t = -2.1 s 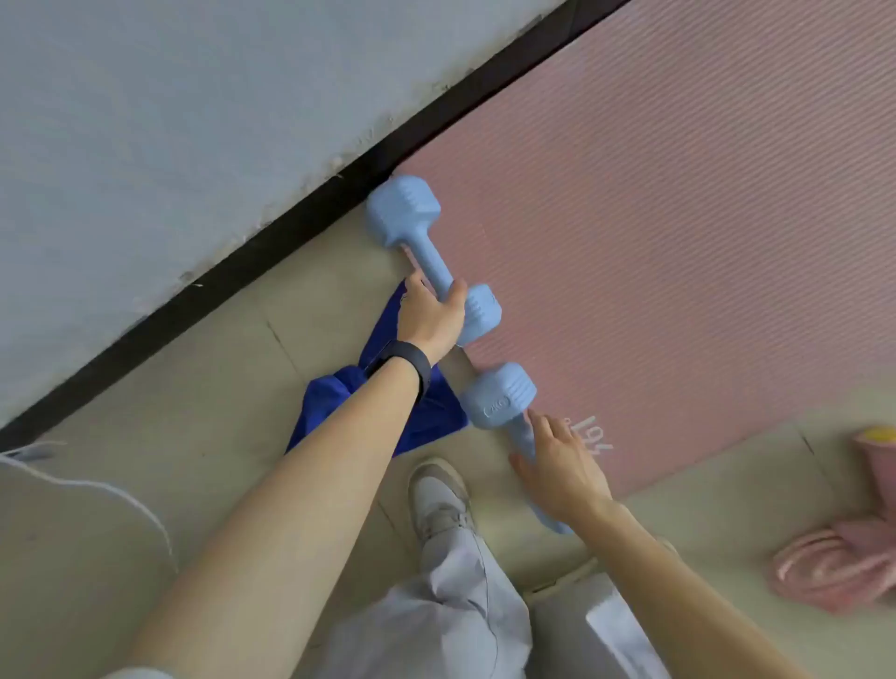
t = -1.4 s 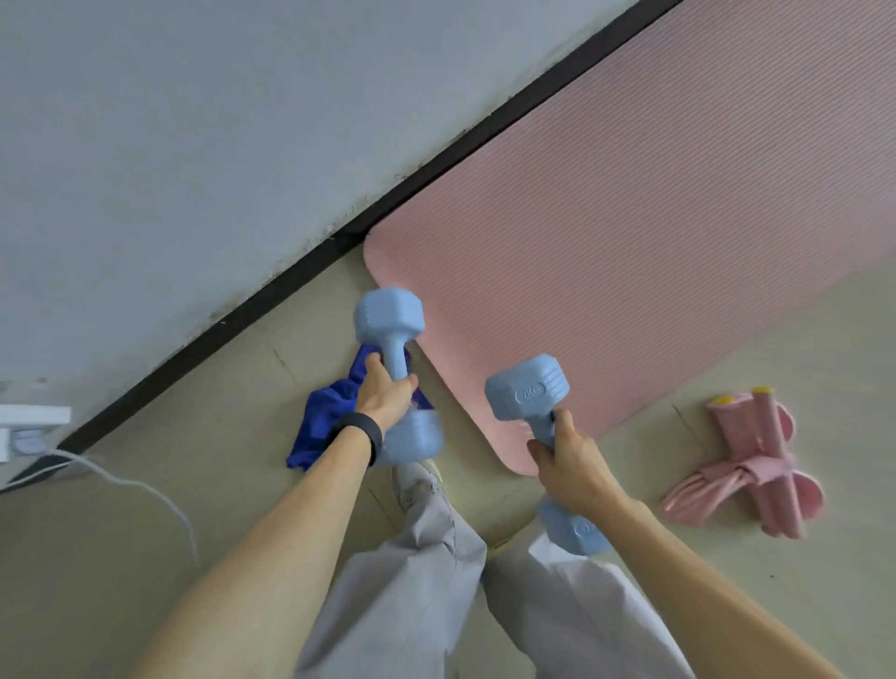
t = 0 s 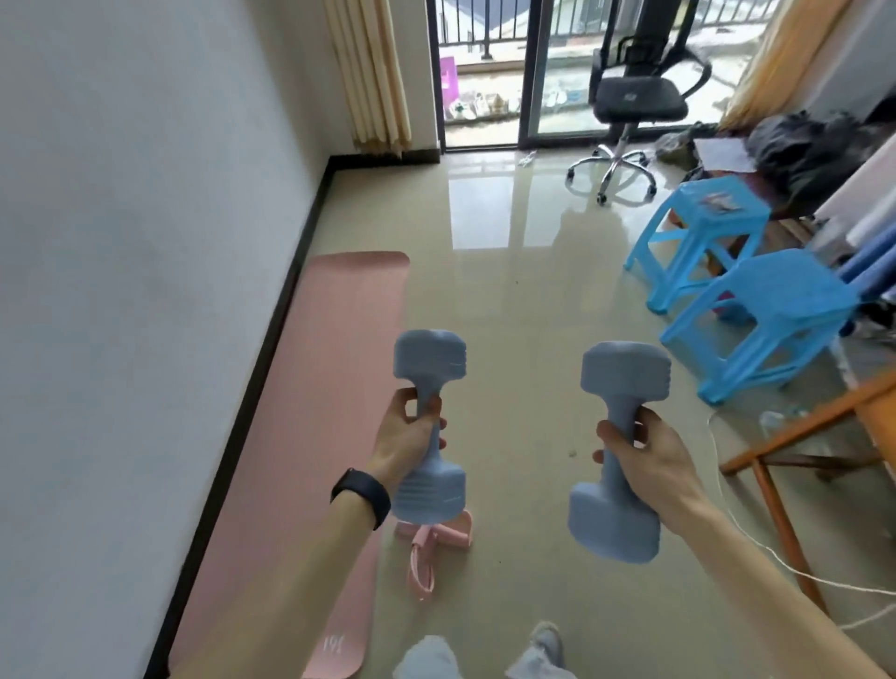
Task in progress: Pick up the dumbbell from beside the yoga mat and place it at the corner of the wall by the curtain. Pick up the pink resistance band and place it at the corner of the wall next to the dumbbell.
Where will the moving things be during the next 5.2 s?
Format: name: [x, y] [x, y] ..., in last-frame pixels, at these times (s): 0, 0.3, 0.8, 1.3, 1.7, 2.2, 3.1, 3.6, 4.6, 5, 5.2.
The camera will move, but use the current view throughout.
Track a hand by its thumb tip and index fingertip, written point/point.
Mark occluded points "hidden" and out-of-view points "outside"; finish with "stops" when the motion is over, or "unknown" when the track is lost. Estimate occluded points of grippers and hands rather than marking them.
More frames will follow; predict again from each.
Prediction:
light blue dumbbell: [428, 423] [468, 328] [463, 195] [464, 119] [434, 81] [409, 50] [401, 92] [414, 156] stops
light blue dumbbell: [620, 448] [625, 335] [571, 190] [531, 111] [489, 69] [454, 47] [430, 100] [435, 159] stops
left hand: [439, 396]/[433, 400] [473, 301]/[466, 312] [466, 187]/[459, 188] [464, 116]/[459, 120] [435, 79]/[430, 84] [411, 49]/[408, 54] [403, 95]/[400, 96] [416, 158]/[413, 159] [419, 145]/[417, 147] [403, 60]/[401, 62] [394, 30]/[390, 30]
right hand: [603, 428]/[612, 436] [610, 319]/[618, 325] [560, 182]/[565, 177] [523, 109]/[525, 106] [482, 67]/[484, 66] [449, 44]/[451, 44] [427, 98]/[432, 102] [432, 157]/[436, 161] [431, 143]/[431, 144] [421, 51]/[421, 53] [412, 16]/[410, 15]

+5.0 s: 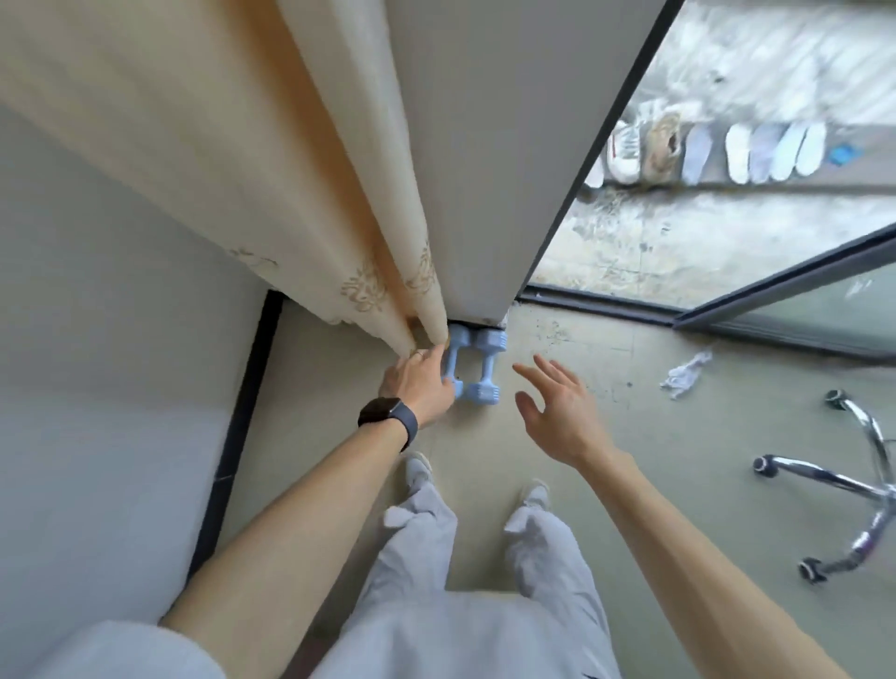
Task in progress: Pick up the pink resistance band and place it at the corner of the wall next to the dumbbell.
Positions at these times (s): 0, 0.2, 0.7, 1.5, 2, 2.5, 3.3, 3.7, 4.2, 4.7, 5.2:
left hand: [446, 372]/[440, 338] [420, 393]/[405, 344] outside unknown
right hand: [521, 393]/[517, 362] [521, 399]/[507, 352] outside unknown

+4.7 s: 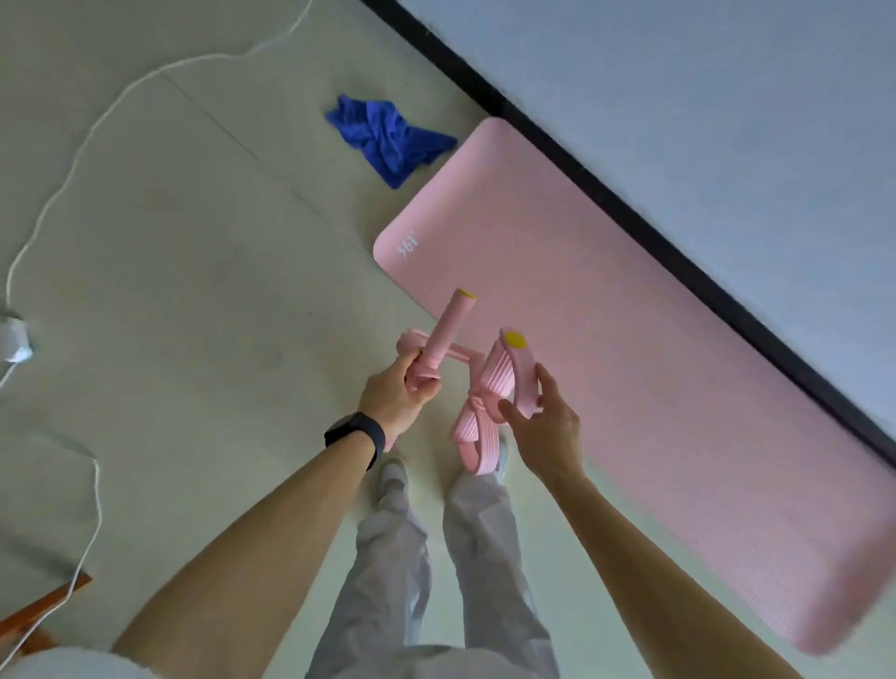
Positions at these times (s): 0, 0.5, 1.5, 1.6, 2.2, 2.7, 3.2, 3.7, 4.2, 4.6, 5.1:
pink pedal resistance band: [473, 381] [783, 479] hidden hidden outside outside outside outside outside outside outside
left hand: [437, 382]/[426, 356] [809, 505]/[797, 365] unknown
right hand: [497, 399]/[537, 366] outside unknown

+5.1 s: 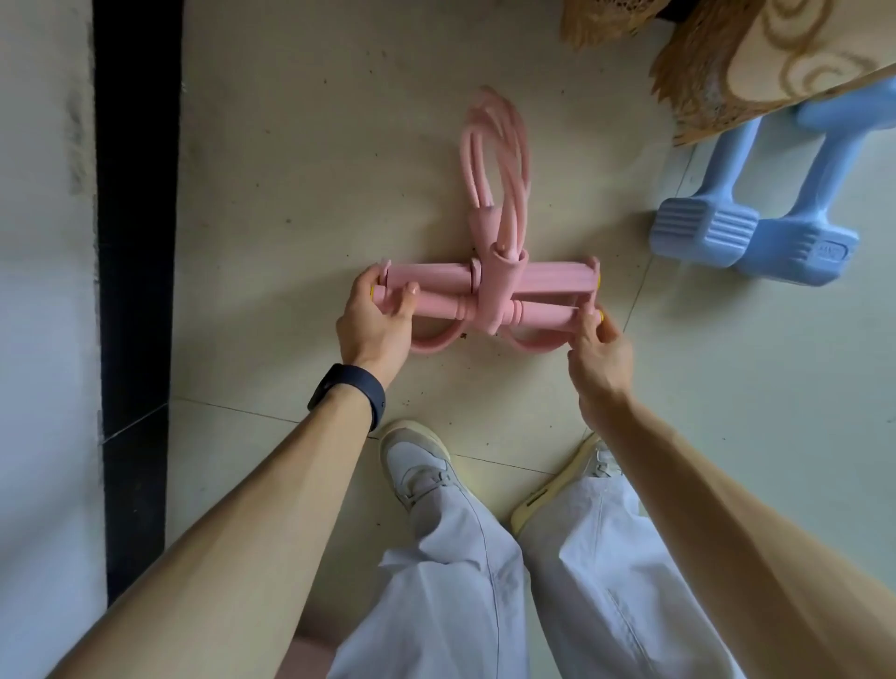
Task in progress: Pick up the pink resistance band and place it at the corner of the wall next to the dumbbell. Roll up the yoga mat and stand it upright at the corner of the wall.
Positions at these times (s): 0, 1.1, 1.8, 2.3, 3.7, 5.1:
pink pedal resistance band: [494, 283] [532, 163] [532, 163] [532, 163] hidden hidden
left hand: [411, 282]/[380, 265] [457, 202]/[430, 184] unknown
right hand: [589, 303]/[563, 325] [673, 231]/[678, 214] unknown

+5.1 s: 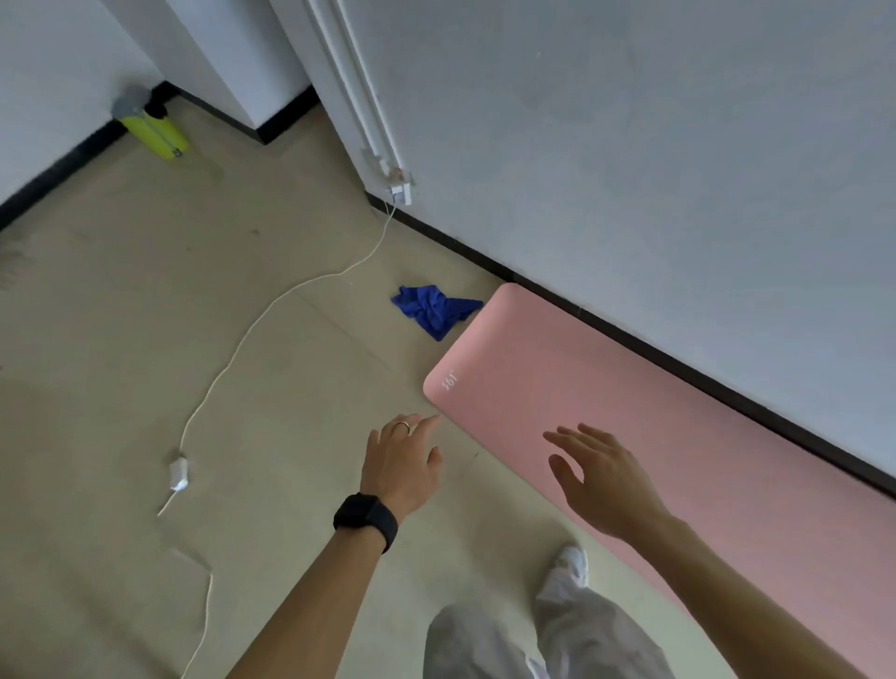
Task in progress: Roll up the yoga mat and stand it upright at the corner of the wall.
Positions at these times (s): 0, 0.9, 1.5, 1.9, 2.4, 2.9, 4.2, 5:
pink yoga mat: [686, 469] [686, 469] [508, 368] [514, 373] [519, 376] [538, 386] [589, 423] [640, 453]
left hand: [432, 445]/[434, 414] [452, 360]/[447, 348] [466, 344]/[464, 345] [474, 358]/[467, 353] [481, 351]/[476, 343] [495, 361]/[489, 343] [550, 398]/[558, 382] [600, 432]/[613, 420]
right hand: [553, 455]/[544, 430] [484, 368]/[488, 360] [469, 328]/[470, 326] [489, 345]/[476, 331] [500, 346]/[496, 341] [515, 363]/[507, 345] [576, 377]/[575, 365] [547, 438]/[581, 448]

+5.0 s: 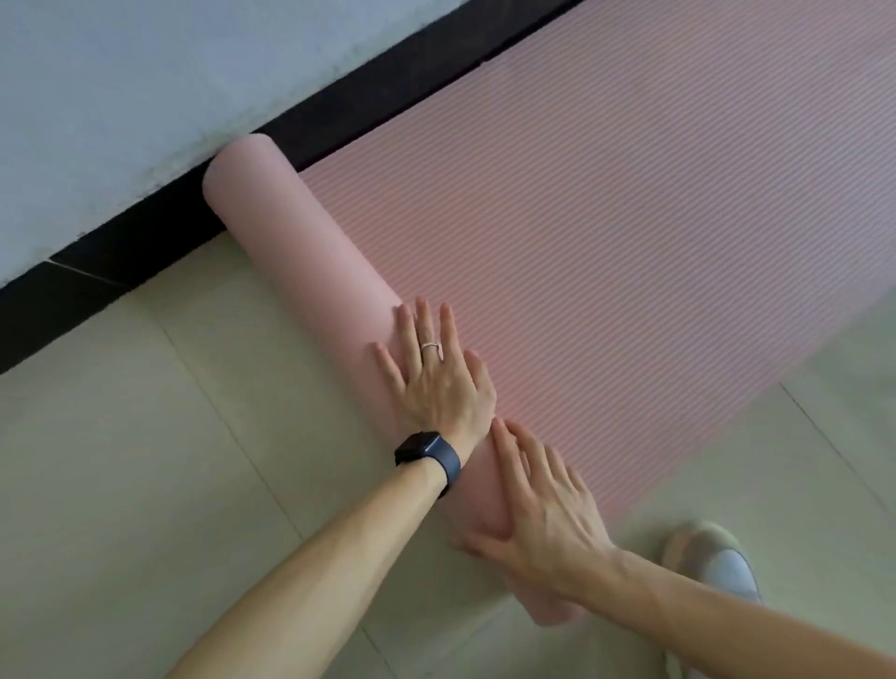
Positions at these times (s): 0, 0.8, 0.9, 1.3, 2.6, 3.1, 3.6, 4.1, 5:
pink yoga mat: [560, 280] [606, 268] [611, 254] [634, 242] [749, 318] [766, 297] [799, 297] [763, 348] [773, 341]
left hand: [468, 355]/[443, 309] [421, 316]/[515, 262] [419, 311]/[513, 257] [456, 284]/[515, 253] [575, 449]/[665, 355] [616, 384]/[660, 326] [622, 393]/[732, 320] [684, 436]/[729, 359] [631, 400]/[707, 318]
right hand: [456, 534]/[497, 424] [502, 481]/[558, 393] [532, 462]/[576, 374] [530, 450]/[600, 357] [766, 521]/[735, 438] [730, 475]/[775, 388] [754, 473]/[814, 369] [785, 497]/[744, 390] [767, 448]/[762, 350]

